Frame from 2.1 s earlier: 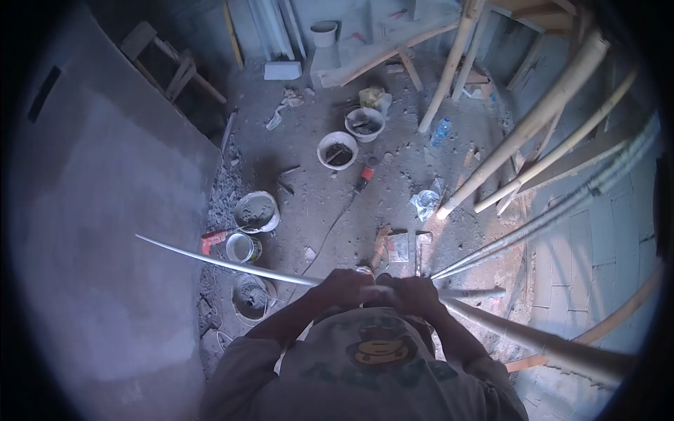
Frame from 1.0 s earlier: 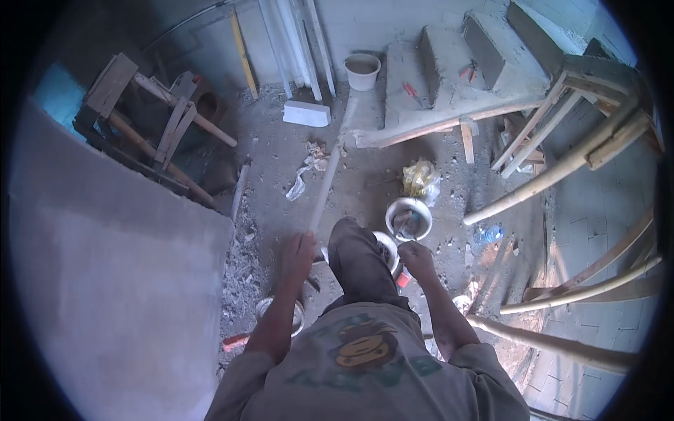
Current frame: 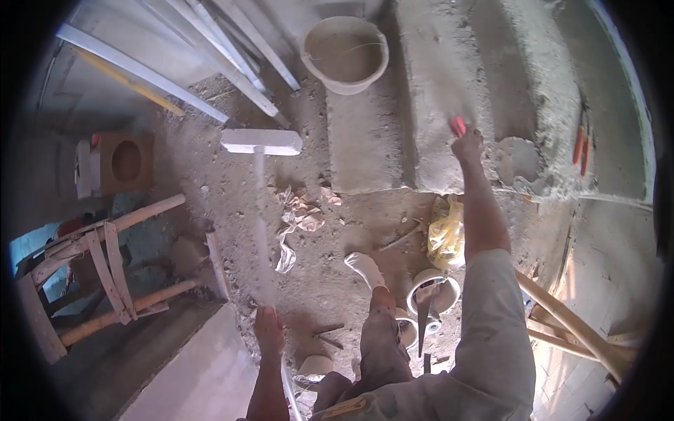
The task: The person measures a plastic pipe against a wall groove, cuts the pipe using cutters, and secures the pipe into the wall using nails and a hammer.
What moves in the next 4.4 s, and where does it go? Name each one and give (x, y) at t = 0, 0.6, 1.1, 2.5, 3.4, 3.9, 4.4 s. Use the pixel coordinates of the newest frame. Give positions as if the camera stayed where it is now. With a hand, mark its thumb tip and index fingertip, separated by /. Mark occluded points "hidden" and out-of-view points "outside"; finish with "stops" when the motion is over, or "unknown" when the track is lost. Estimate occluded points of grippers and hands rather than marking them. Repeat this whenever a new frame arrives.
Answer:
long white plastic pipe: (276, 342) (247, 325) (189, 380) outside outside (233, 416) (239, 408)
red-handled cutters: (460, 132) (325, 282) (178, 353) (119, 359) (137, 343) (158, 374) (170, 361)
left hand: (270, 308)/(275, 313) (244, 296)/(253, 297) (165, 344)/(182, 336) (111, 369)/(117, 355) (123, 352)/(139, 346) (158, 358)/(169, 345) (167, 345)/(171, 332)
right hand: (460, 139)/(467, 127) (343, 258)/(340, 261) (193, 342)/(184, 319) (127, 347)/(132, 344) (162, 351)/(154, 323) (183, 380)/(184, 364) (200, 362)/(198, 358)

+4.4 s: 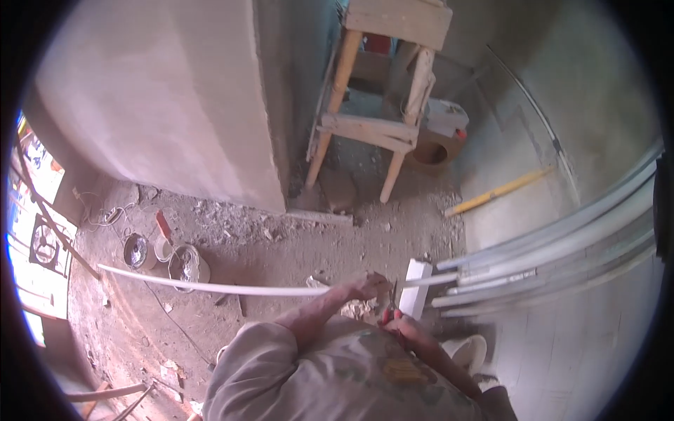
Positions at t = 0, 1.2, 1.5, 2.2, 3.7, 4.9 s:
long white plastic pipe: (279, 292) (297, 291) (283, 293) (274, 295) (290, 299) (298, 308)
left hand: (386, 288)/(386, 285) (376, 287)/(368, 285) (374, 287)/(367, 284) (379, 287)/(369, 286) (378, 292)/(374, 291) (385, 293)/(379, 292)

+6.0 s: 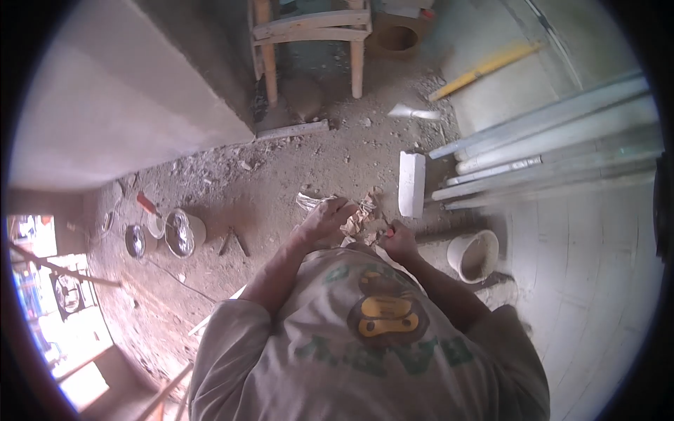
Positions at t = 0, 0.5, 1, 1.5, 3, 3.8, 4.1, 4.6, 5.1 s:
long white plastic pipe: (237, 296) (353, 222) (380, 223) (372, 239) (474, 284) (395, 273) (247, 276) (126, 314) (116, 299)
red-handled cutters: (386, 226) (391, 224) (406, 241) (414, 274) (423, 341) stops
left hand: (355, 213)/(352, 207) (367, 217)/(371, 214) (388, 210)/(395, 209) (403, 192)/(400, 189) (480, 289)/(489, 268) (408, 301)/(402, 225) (185, 262)/(230, 183) (74, 244)/(101, 238) (72, 252)/(87, 233)
right hand: (386, 237)/(390, 231) (383, 228)/(384, 229) (398, 242)/(398, 246) (411, 274)/(407, 277) (496, 311)/(503, 297) (398, 273)/(402, 256) (223, 265)/(226, 248) (101, 275)/(103, 274) (93, 264)/(91, 255)

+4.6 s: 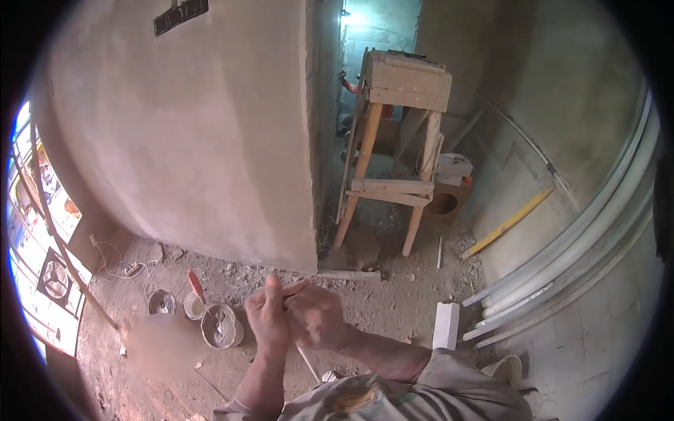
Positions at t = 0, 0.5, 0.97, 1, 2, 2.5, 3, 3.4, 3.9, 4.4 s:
long white plastic pipe: (302, 354) (259, 344) (279, 312) (279, 310) (209, 387) outside (237, 417) (235, 397) (241, 396) (247, 404)
left hand: (270, 277)/(297, 288) (218, 280)/(242, 277) (297, 324)/(293, 324) (295, 323)/(292, 323) (246, 355)/(246, 358) outside outside (286, 411)/(291, 411) stops
right hand: (288, 315)/(295, 314) (241, 304)/(241, 296) (285, 174)/(285, 177) (289, 171)/(289, 174) (283, 351)/(295, 352) (292, 380)/(300, 370) (281, 405)/(281, 401) (284, 408)/(283, 406) (289, 415)/(287, 410) (288, 411)/(287, 410)

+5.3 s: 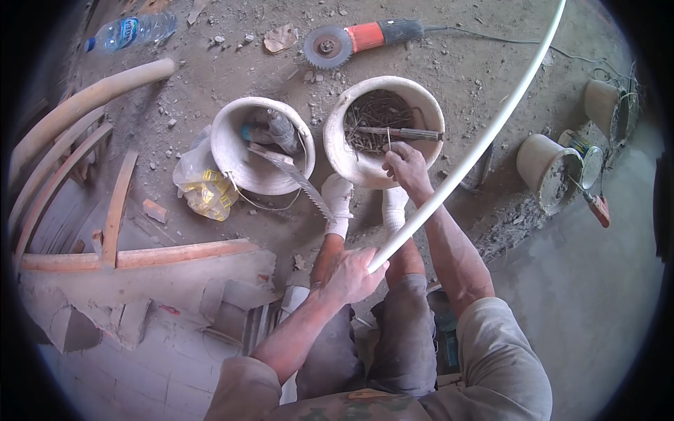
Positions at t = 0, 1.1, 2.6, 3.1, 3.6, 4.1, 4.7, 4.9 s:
long white plastic pipe: (482, 145) (437, 132) (569, 224) (605, 316) hidden hidden hidden hidden
small bunch of metal nails: (389, 140) hidden (425, 337) (473, 389) hidden hidden hidden hidden
left hand: (386, 265)/(376, 261) (362, 253)/(353, 249) (400, 351)/(418, 319) (457, 416)/(482, 390) outside/(586, 403) unknown
right hand: (390, 155)/(386, 151) (351, 111)/(356, 106) (415, 345)/(411, 344) (462, 403)/(461, 386) unknown

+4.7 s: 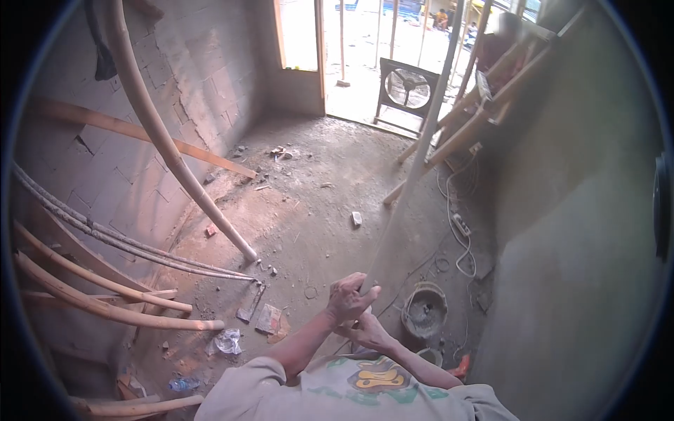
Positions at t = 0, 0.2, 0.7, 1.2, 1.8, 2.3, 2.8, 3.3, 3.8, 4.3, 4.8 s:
long white plastic pipe: (400, 210) (423, 153) (408, 116) (396, 77) (428, 70) (432, 66) (423, 97) (423, 142) (367, 308) outside outside
small bunch of metal nails: (366, 297) (369, 248) (371, 147) (378, 103) hidden hidden hidden (392, 153) hidden hidden hidden
left hand: (379, 289)/(373, 283) (412, 212)/(399, 203) (375, 143)/(383, 154) (382, 102)/(385, 107) (420, 84)/(421, 89) (417, 87)/(414, 87) (395, 121)/(394, 118) (386, 169)/(387, 159) (320, 281)/(331, 270) (253, 407)/(264, 408) outside
right hand: (343, 329)/(343, 316) (370, 253)/(368, 244) (377, 159)/(374, 153) (385, 103)/(386, 103) (408, 93)/(409, 100) (362, 156)/(361, 165) (314, 205)/(308, 214) (291, 232)/(286, 238) (275, 260)/(272, 259) (242, 313)/(241, 306) (213, 353)/(213, 352)

